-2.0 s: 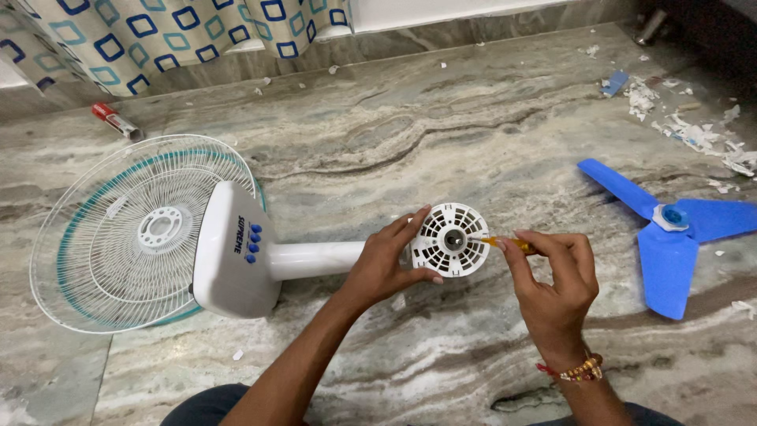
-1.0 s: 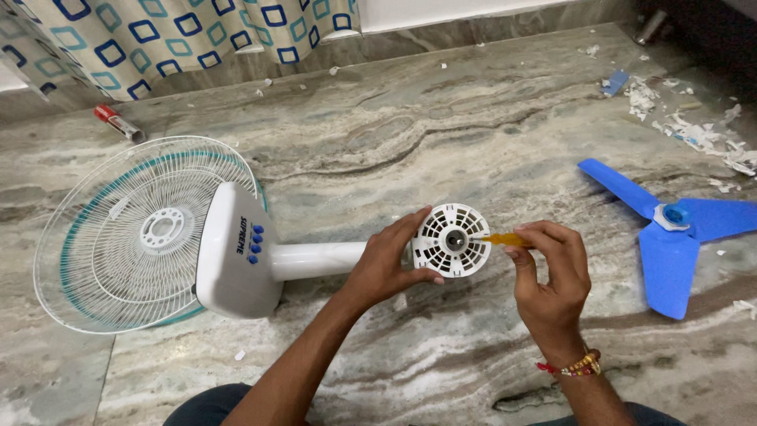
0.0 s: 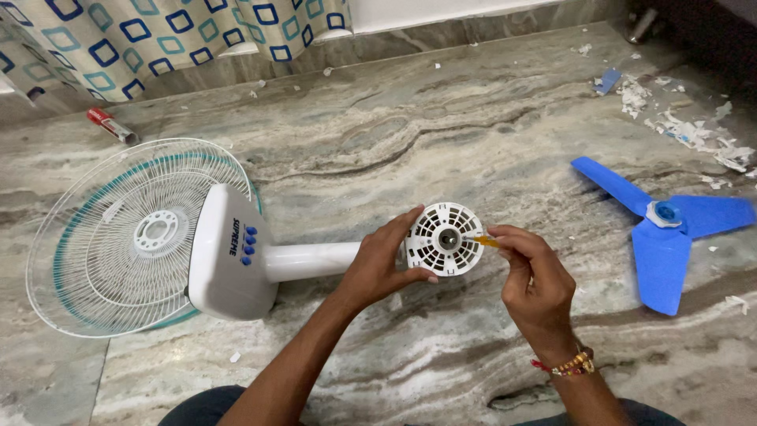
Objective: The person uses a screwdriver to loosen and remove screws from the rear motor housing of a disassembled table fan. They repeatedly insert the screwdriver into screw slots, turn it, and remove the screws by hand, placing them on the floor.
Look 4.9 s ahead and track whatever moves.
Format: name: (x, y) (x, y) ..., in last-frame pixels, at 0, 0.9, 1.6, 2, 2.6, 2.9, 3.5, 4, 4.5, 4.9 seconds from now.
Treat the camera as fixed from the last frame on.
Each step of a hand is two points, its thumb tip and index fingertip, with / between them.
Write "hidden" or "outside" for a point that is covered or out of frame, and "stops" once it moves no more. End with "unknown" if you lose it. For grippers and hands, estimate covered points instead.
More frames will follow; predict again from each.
yellow screwdriver: (490, 241) (502, 239) (558, 220) (517, 225) (509, 252) (508, 253) (484, 246) (468, 240) (488, 254) (492, 262)
right hand: (508, 244)/(502, 234) (514, 237)/(532, 225) (568, 236)/(558, 224) (528, 233)/(520, 234) (505, 255)/(510, 248) (505, 256)/(508, 245) (487, 259)/(490, 253) (504, 259)/(506, 257) (498, 268)/(491, 250) (495, 272)/(491, 265)

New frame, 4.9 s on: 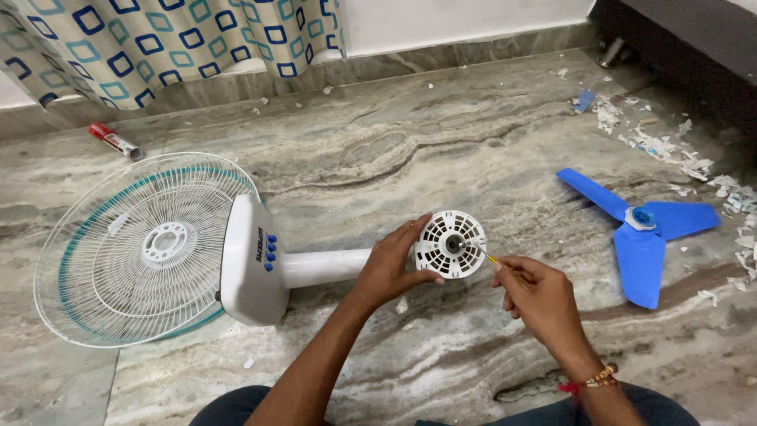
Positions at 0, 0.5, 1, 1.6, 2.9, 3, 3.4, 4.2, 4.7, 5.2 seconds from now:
yellow screwdriver: (494, 260) (492, 260) (493, 260) (487, 253) (495, 257) (497, 256) (486, 256) (476, 243) (480, 244) (487, 252)
right hand: (498, 269)/(493, 264) (489, 265)/(487, 263) (490, 263)/(489, 262) (483, 258)/(487, 255) (495, 264)/(497, 251) (499, 265)/(500, 256) (486, 260)/(490, 263) (487, 256)/(488, 252) (508, 258)/(486, 242) (495, 266)/(493, 250)

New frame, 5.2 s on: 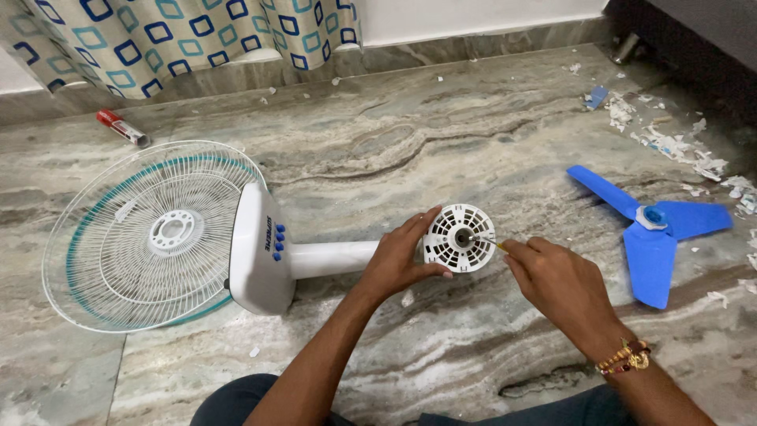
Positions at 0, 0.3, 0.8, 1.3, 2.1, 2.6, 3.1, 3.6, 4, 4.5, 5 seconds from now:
right hand: (509, 262)/(507, 246) (508, 261)/(512, 253) (499, 255)/(500, 257) (498, 253)/(506, 258) (523, 250)/(511, 233) (501, 254)/(506, 252) (501, 253)/(506, 253) (517, 248)/(510, 239) (519, 250)/(505, 234) (505, 249)/(515, 253) (500, 250)/(509, 256)

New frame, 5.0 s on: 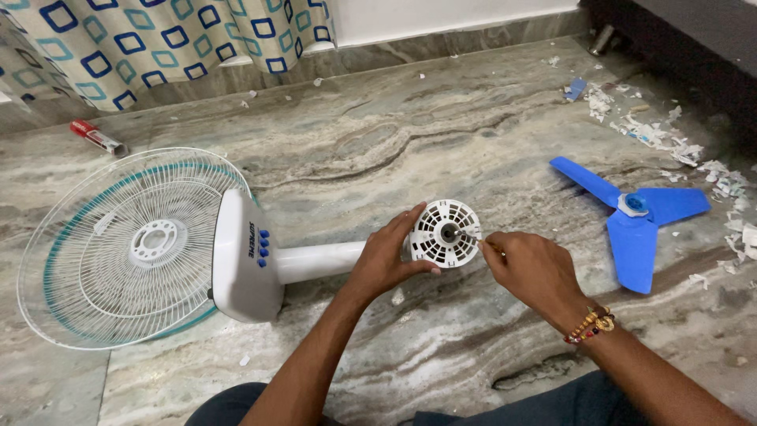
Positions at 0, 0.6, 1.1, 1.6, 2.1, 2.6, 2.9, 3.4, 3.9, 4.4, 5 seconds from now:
yellow screwdriver: (481, 240) (481, 236) (481, 235) (465, 232) (483, 236) (483, 241) (480, 240) (480, 235) (460, 231) (504, 229) (523, 246)
right hand: (483, 247)/(493, 252) (486, 243)/(492, 246) (485, 243)/(493, 245) (496, 252)/(498, 247) (501, 250)/(499, 246) (483, 246)/(492, 253) (481, 248)/(490, 255) (484, 247)/(492, 250) (502, 247)/(512, 246) (532, 236)/(511, 221) (522, 256)/(529, 250)

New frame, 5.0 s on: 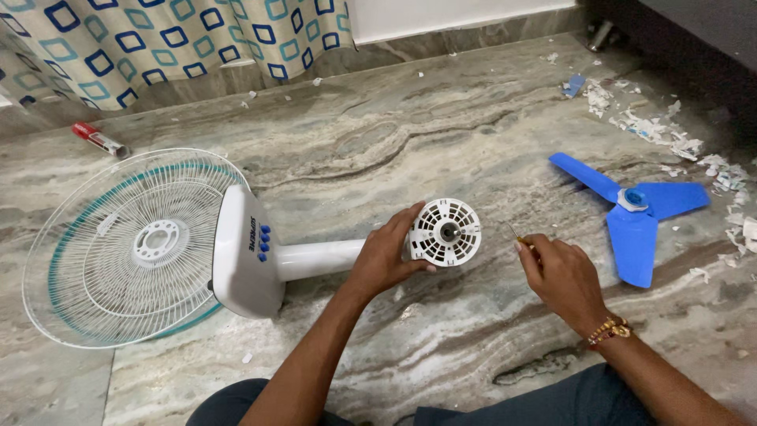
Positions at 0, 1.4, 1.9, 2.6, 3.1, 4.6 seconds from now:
yellow screwdriver: (522, 241) (521, 286) stops
right hand: (521, 251)/(527, 245) (516, 254)/(522, 250) (477, 228)/(478, 220) (469, 236)/(470, 227) stops

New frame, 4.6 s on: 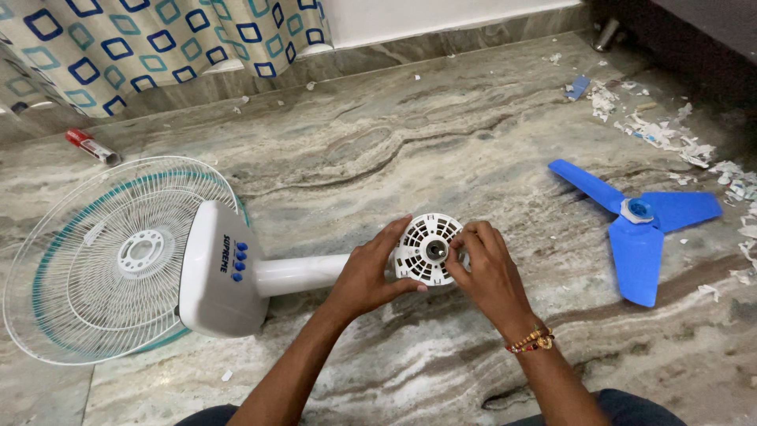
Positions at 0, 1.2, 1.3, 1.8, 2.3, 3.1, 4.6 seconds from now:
small metal screw: (450, 246) (513, 223) (525, 222) (579, 264) (564, 264) (566, 265) (507, 271)
right hand: (451, 254)/(457, 246) (523, 231)/(518, 219) (535, 229)/(529, 217) (579, 269)/(580, 263) (564, 267)/(569, 263) (567, 267)/(571, 263) (508, 273)/(512, 271)

